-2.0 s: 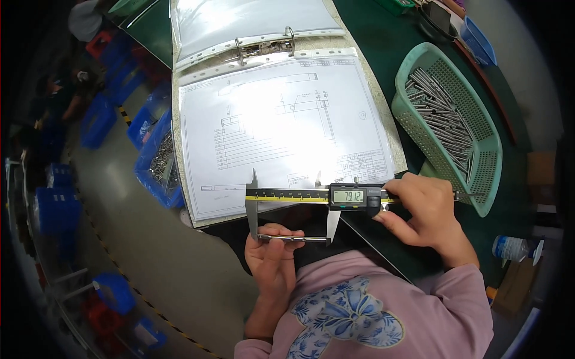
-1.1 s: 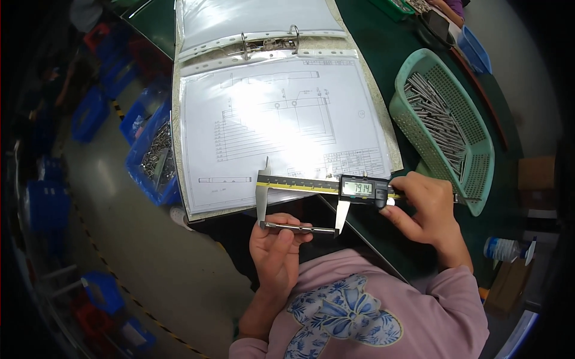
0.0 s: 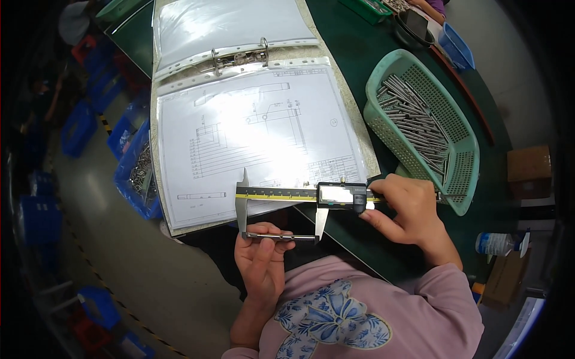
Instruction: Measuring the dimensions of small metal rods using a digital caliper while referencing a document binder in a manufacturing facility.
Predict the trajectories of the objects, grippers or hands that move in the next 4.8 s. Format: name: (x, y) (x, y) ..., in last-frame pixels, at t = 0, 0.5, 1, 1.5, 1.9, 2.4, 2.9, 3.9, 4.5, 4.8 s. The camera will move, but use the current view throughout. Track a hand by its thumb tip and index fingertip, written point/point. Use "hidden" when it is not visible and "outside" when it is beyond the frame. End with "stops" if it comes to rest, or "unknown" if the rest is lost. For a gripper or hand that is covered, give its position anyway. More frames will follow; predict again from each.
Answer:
digital caliper: (325, 195) (323, 195) (330, 238) (318, 244) (307, 235) (311, 209) (302, 172) (304, 178) (303, 178) (295, 184)
small metal rod: (281, 237) (279, 236) (228, 236) (222, 242) (210, 240) (206, 233) (255, 240) (254, 238) (256, 240) (251, 242)
left hand: (265, 242)/(263, 229) (260, 241)/(260, 229) (208, 241)/(211, 233) (200, 247)/(203, 238) (188, 246)/(188, 236) (196, 241)/(194, 229) (239, 245)/(222, 227) (225, 244)/(226, 226) (227, 246)/(227, 230) (221, 249)/(218, 232)
right hand: (365, 214)/(376, 192) (365, 214)/(374, 191) (379, 233)/(384, 206) (359, 228)/(355, 204) (347, 215)/(340, 188) (356, 196)/(362, 157) (362, 184)/(366, 144) (355, 194)/(363, 158) (359, 192)/(368, 161) (355, 194)/(365, 163)

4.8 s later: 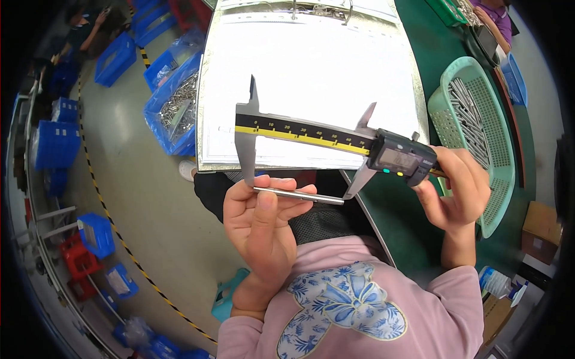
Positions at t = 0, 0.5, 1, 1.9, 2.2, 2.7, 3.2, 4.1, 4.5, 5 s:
digital caliper: (359, 146) (355, 146) (354, 150) (313, 176) (309, 176) (325, 185) (322, 182) (336, 162) (342, 162) (346, 161)
small metal rod: (298, 195) (294, 195) (287, 194) (263, 220) (256, 215) (266, 217) (265, 215) (284, 205) stops
left hand: (262, 195)/(262, 175) (255, 194)/(255, 175) (252, 192)/(254, 175) (233, 220)/(234, 207) (227, 215)/(228, 202) (235, 215)/(237, 202) (235, 213)/(235, 199) (248, 202)/(253, 190) stops
right hand: (415, 175)/(434, 147) (412, 174)/(430, 143) (403, 177)/(422, 153) (366, 199)/(378, 172) (362, 193)/(373, 168) (375, 201)/(387, 177) (373, 199)/(384, 175) (388, 187)/(402, 161) (397, 186)/(404, 157) (396, 185)/(407, 159)

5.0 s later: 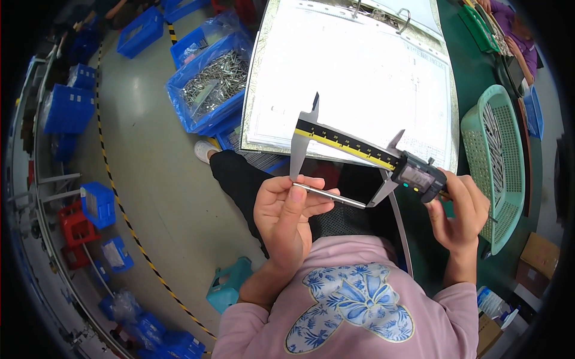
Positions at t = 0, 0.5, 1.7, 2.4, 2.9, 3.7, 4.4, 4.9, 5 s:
digital caliper: (388, 162) (389, 163) (372, 182) (342, 177) (346, 175) (402, 202) (407, 207) (404, 203) (414, 204)
small metal rod: (330, 196) (332, 197) (295, 205) (278, 207) (282, 206) (356, 211) (367, 212) (361, 213) (345, 211)
left hand: (291, 188)/(298, 177) (295, 187)/(303, 178) (261, 191)/(264, 180) (242, 199)/(244, 189) (248, 197)/(249, 186) (333, 192)/(332, 186) (348, 195)/(347, 190) (340, 195)/(340, 191) (324, 193)/(325, 188)
right hand: (430, 192)/(444, 169) (431, 194)/(446, 172) (405, 211)/(421, 193) (378, 207)/(392, 185) (382, 205)/(395, 185) (417, 235)/(432, 222) (420, 239)/(434, 227) (419, 239)/(433, 221) (426, 243)/(442, 222)

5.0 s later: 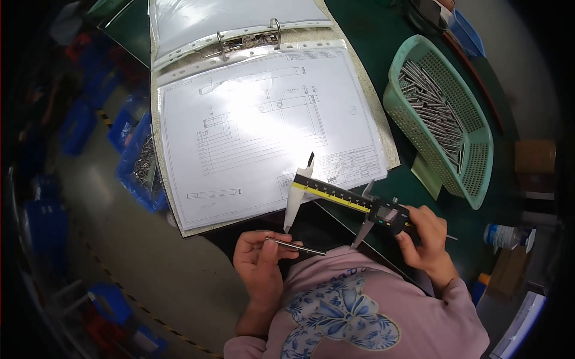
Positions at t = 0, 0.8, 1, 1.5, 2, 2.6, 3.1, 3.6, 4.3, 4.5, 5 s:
digital caliper: (367, 206) (324, 277) (346, 260) (490, 146) (406, 182) (376, 154) (370, 142) (381, 133) (57, 259) (47, 263) (25, 153)
small metal rod: (296, 247) (273, 259) (291, 240) (213, 243) hidden hidden hidden hidden hidden hidden hidden
open ring binder with drawings: (250, 48) (250, 48) (250, 48) (250, 48) (250, 48) (253, 63) (249, 73) (219, 69) hidden hidden hidden
left hand: (269, 241)/(269, 235) (243, 257)/(252, 242) (258, 241)/(271, 226) (181, 237)/(193, 235) (131, 156)/(140, 157) (174, 44)/(173, 57) (166, 71)/(165, 75) (134, 90)/(143, 97) unknown
right hand: (395, 235)/(402, 209) (354, 267)/(355, 247) (357, 265)/(369, 242) (484, 171)/(488, 165) (400, 203)/(402, 212) (370, 167)/(391, 153) (363, 162)/(396, 141) (372, 160)/(392, 143) (62, 280)/(62, 246) (49, 276)/(51, 250) (22, 166)/(31, 153)

